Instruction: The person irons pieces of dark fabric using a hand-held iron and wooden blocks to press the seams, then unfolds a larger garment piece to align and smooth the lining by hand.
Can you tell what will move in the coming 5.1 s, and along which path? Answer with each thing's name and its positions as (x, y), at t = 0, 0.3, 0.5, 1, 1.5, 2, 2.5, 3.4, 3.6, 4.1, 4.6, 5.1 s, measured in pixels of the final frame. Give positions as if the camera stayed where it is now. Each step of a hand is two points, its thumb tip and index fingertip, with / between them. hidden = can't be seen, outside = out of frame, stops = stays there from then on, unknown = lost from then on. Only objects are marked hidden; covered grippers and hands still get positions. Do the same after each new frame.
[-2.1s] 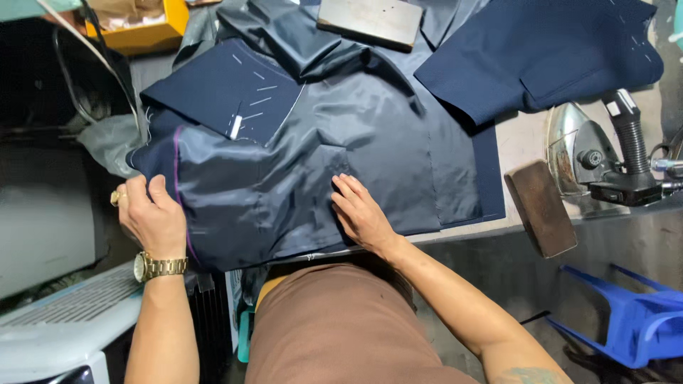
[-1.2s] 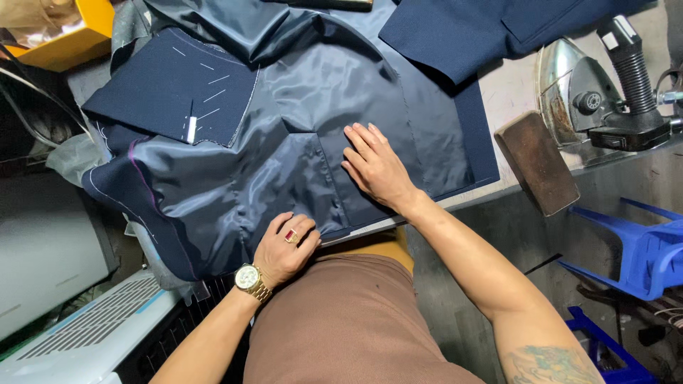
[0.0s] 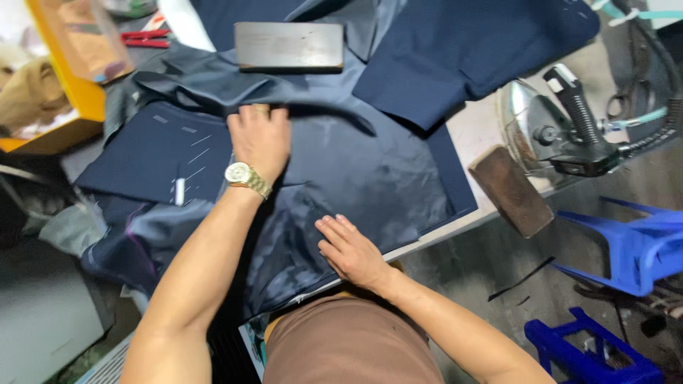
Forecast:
navy jacket with satin lining: (315, 149) (331, 147) (322, 126) (302, 132) (302, 132) (302, 132) (302, 132) (302, 132) (312, 134) (319, 124) (363, 132) (351, 139)
steam iron with black handle: (555, 130) (555, 130) (555, 130) (647, 89) outside outside outside stops
wooden pressing block: (511, 192) (511, 192) (511, 192) (511, 192) (537, 173) outside (628, 55) (663, 5) stops
large tailor's scissors: (632, 91) (632, 91) (632, 91) (632, 91) (632, 91) (632, 91) (629, 61) (623, 60) (631, 55) (648, 93) stops
left hand: (294, 123)/(295, 120) (320, 111)/(319, 105) (352, 129)/(353, 125) (448, 109)/(451, 102) (550, 160)/(551, 152) (541, 32)/outside (648, 79)/(602, 52) (498, 63)/(498, 56) (414, 43)/(386, 27) (412, 45)/(393, 42) (499, 185)/(506, 183) (449, 188)/(434, 174)
right hand: (318, 251)/(318, 242) (365, 222)/(368, 212) (506, 160)/(521, 151) (679, 52)/outside outside outside (638, 67)/(654, 61) (609, 79)/(631, 70) (616, 72)/(638, 60) outside (638, 96)/(630, 90) (593, 63)/(598, 50)

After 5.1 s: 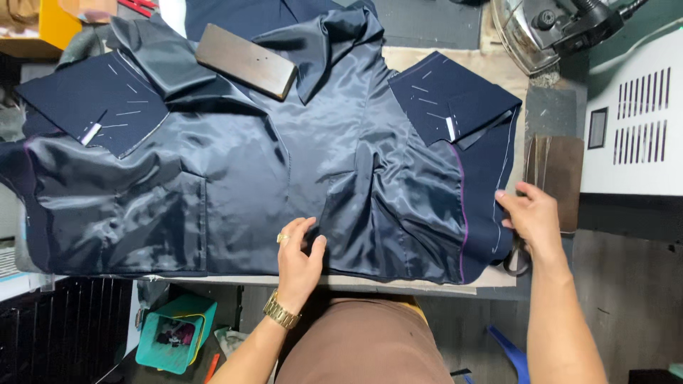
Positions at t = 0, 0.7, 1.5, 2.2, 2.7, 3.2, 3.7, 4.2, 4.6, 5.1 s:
left hand: (321, 238)/(316, 220) (327, 247)/(316, 268) (337, 251)/(330, 273) (358, 169)/(358, 156) (361, 170)/(360, 142) (358, 167)/(360, 140) (310, 195)/(318, 182) (321, 220)/(327, 211) (321, 235)/(326, 222) (334, 249)/(329, 232)
right hand: (498, 192)/(514, 183) (511, 119)/(534, 106) (505, 163)/(527, 143) (487, 121)/(513, 97) (476, 69)/(504, 64) (418, 128)/(434, 108) (506, 120)/(527, 100) (500, 145)/(533, 121) (504, 176)/(525, 154) (494, 189)/(509, 170)

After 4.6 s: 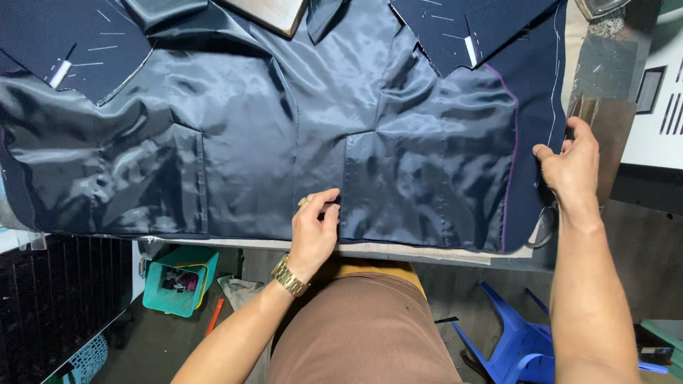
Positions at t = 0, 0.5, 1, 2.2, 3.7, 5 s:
navy jacket with satin lining: (299, 112) (296, 120) (298, 116) (281, 101) (255, 91) (278, 94)
wooden pressing block: (267, 11) (267, 11) (267, 11) (267, 11) outside (97, 169)
left hand: (333, 207)/(338, 193) (345, 222)/(340, 203) (343, 218)/(343, 191) (306, 138)/(319, 119) outside (111, 196)/(51, 178)
right hand: (537, 147)/(565, 122) (526, 162)/(545, 141) (508, 237)/(534, 213) (332, 157)/(340, 140) (278, 93)/(273, 84) (247, 114)/(241, 104)

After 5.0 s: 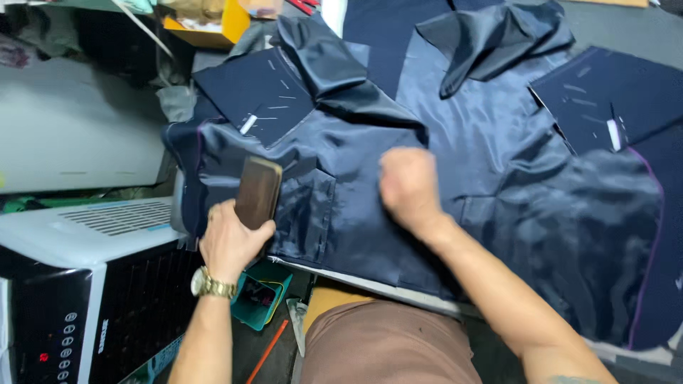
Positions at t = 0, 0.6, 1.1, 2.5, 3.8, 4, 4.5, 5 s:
navy jacket with satin lining: (416, 155) (416, 160) (418, 171) (403, 175) (406, 168) (407, 167) (407, 175) (405, 175)
wooden pressing block: (257, 196) (258, 220) stops
left hand: (272, 221)/(233, 201) (372, 215)/(382, 194) (383, 165)/(386, 141) (388, 229)/(372, 219) (351, 227)/(357, 231) (365, 229)/(370, 230) (373, 223)/(384, 215) (376, 198)/(380, 212)
right hand: (385, 167)/(383, 160) (390, 206)/(395, 195) (428, 206)/(432, 199) (364, 262)/(363, 249) (417, 253)/(422, 243) (407, 255)/(412, 244) (405, 217)/(407, 204) (386, 210)/(399, 193)

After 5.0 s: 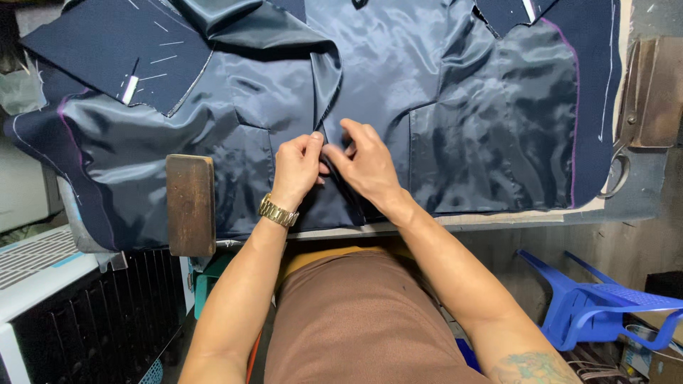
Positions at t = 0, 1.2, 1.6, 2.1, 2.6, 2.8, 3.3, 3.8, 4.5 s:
navy jacket with satin lining: (341, 101) (341, 94) (339, 94) (341, 96) (346, 100) (346, 106) (350, 112) (343, 129) (343, 138)
left hand: (318, 137)/(327, 151) (314, 128)/(311, 109) (311, 168)/(312, 154) (296, 104)/(291, 83) (340, 190)/(343, 182) (358, 227)/(349, 209) (332, 216)/(334, 212) (330, 228)/(328, 217) (271, 215)/(268, 225)
right hand: (333, 146)/(341, 123) (363, 122)/(364, 111) (387, 142)/(387, 133) (371, 83)/(368, 69) (369, 177)/(376, 159) (375, 197)/(380, 182) (375, 209)/(386, 194) (356, 225)/(365, 221) (377, 202)/(378, 193)

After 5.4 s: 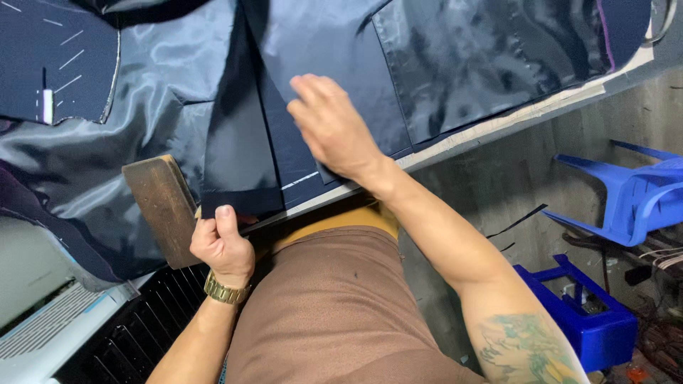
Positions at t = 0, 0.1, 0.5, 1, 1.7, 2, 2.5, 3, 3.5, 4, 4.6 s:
navy jacket with satin lining: (304, 69) (302, 68) (293, 69) (299, 71) (300, 72) (292, 73) (279, 55) (275, 30) (275, 30) (281, 41) (292, 45)
left hand: (223, 216)/(238, 227) (230, 214)/(243, 225) (311, 192)/(310, 181) (292, 177)/(295, 167) (247, 121)/(246, 103) (238, 171)/(233, 153) (251, 155)/(247, 139) (264, 106)/(239, 88) (280, 152)/(284, 138) (347, 171)/(333, 161) (253, 179)/(238, 168)
right hand: (300, 119)/(294, 106) (296, 136)/(288, 123) (364, 213)/(360, 201) (334, 208)/(323, 197) (277, 153)/(265, 141) (292, 128)/(284, 111) (296, 53)/(299, 24) (238, 39)/(247, 17) (283, 49)/(275, 37) (354, 57)/(351, 47) (409, 86)/(403, 80)

